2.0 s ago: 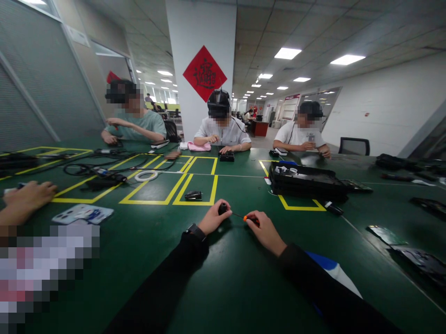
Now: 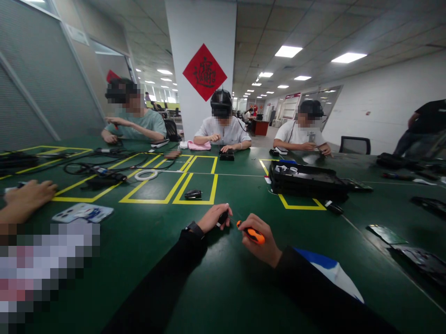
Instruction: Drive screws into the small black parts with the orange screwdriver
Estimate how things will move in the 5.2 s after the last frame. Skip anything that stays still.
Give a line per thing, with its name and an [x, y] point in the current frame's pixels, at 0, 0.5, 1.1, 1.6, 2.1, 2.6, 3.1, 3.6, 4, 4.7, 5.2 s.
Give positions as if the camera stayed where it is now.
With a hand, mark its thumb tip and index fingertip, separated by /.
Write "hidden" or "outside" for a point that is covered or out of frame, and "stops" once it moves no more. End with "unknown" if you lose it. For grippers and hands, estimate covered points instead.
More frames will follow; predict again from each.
orange and black screwdriver: [246, 229] [245, 231] [246, 231] [247, 231] [246, 225] [247, 216] [243, 213] [245, 214] [243, 214] [245, 213] [245, 211]
small black plastic part: [223, 218] [223, 218] [223, 218] [223, 218] [223, 218] [223, 215] [218, 207] stops
left hand: [228, 204]/[233, 215] [228, 204]/[232, 215] [227, 204]/[232, 215] [227, 204]/[232, 215] [227, 204]/[231, 214] [227, 203]/[230, 210] [225, 203]/[224, 204] stops
right hand: [243, 235]/[240, 232] [242, 236]/[238, 233] [244, 233]/[238, 228] [244, 234]/[238, 228] [245, 230]/[244, 227] [251, 220]/[251, 217] [250, 215]/[246, 214] [249, 221]/[249, 218] [252, 214]/[247, 215] [257, 211]/[251, 212] [254, 216]/[250, 207]

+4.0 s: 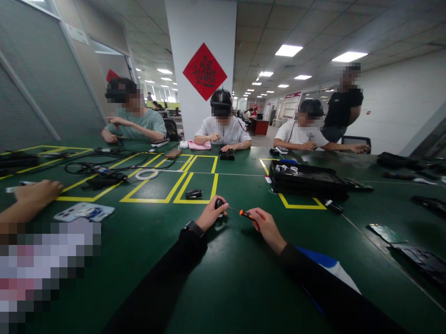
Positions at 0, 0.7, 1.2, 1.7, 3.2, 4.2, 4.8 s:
right hand: [253, 213]/[248, 214] [257, 210]/[252, 211] [255, 215]/[251, 206] [246, 224]/[244, 219] [248, 221]/[246, 218] stops

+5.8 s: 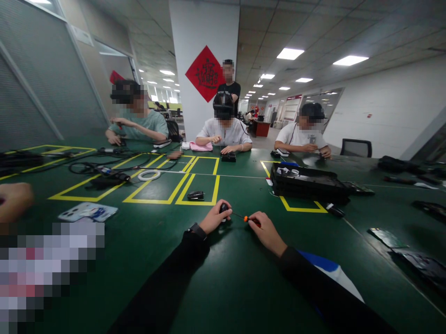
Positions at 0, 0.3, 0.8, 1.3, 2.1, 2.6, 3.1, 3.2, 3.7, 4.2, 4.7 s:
left hand: [232, 210]/[231, 208] [232, 210]/[231, 208] [232, 210]/[232, 209] [232, 211]/[231, 209] [233, 211]/[232, 209] [233, 212]/[232, 209] [232, 210]/[231, 208] [232, 211]/[231, 208] [230, 209]/[231, 208] [225, 202]/[230, 208] [227, 203]/[230, 210]

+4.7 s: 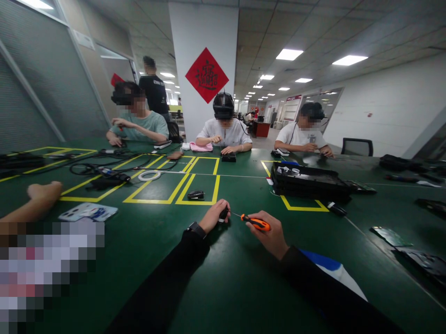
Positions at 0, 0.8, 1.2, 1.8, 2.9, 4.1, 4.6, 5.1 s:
left hand: [226, 202]/[230, 209] [227, 202]/[231, 209] [226, 202]/[231, 209] [230, 206]/[230, 206] [231, 209]/[230, 209] stops
right hand: [251, 225]/[249, 219] [251, 225]/[249, 219] [251, 225]/[249, 220] [257, 213]/[250, 213] [249, 224]/[247, 219] [252, 219]/[248, 220] stops

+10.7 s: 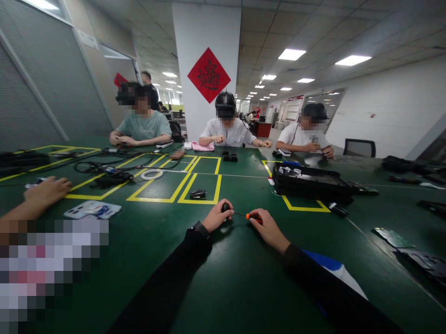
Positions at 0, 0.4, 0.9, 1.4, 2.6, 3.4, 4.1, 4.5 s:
left hand: [233, 211]/[233, 209] [233, 211]/[233, 209] [233, 212]/[232, 209] [233, 211]/[233, 209] [234, 211]/[232, 209] [230, 202]/[233, 208] [234, 207]/[232, 208] [233, 207]/[232, 207]

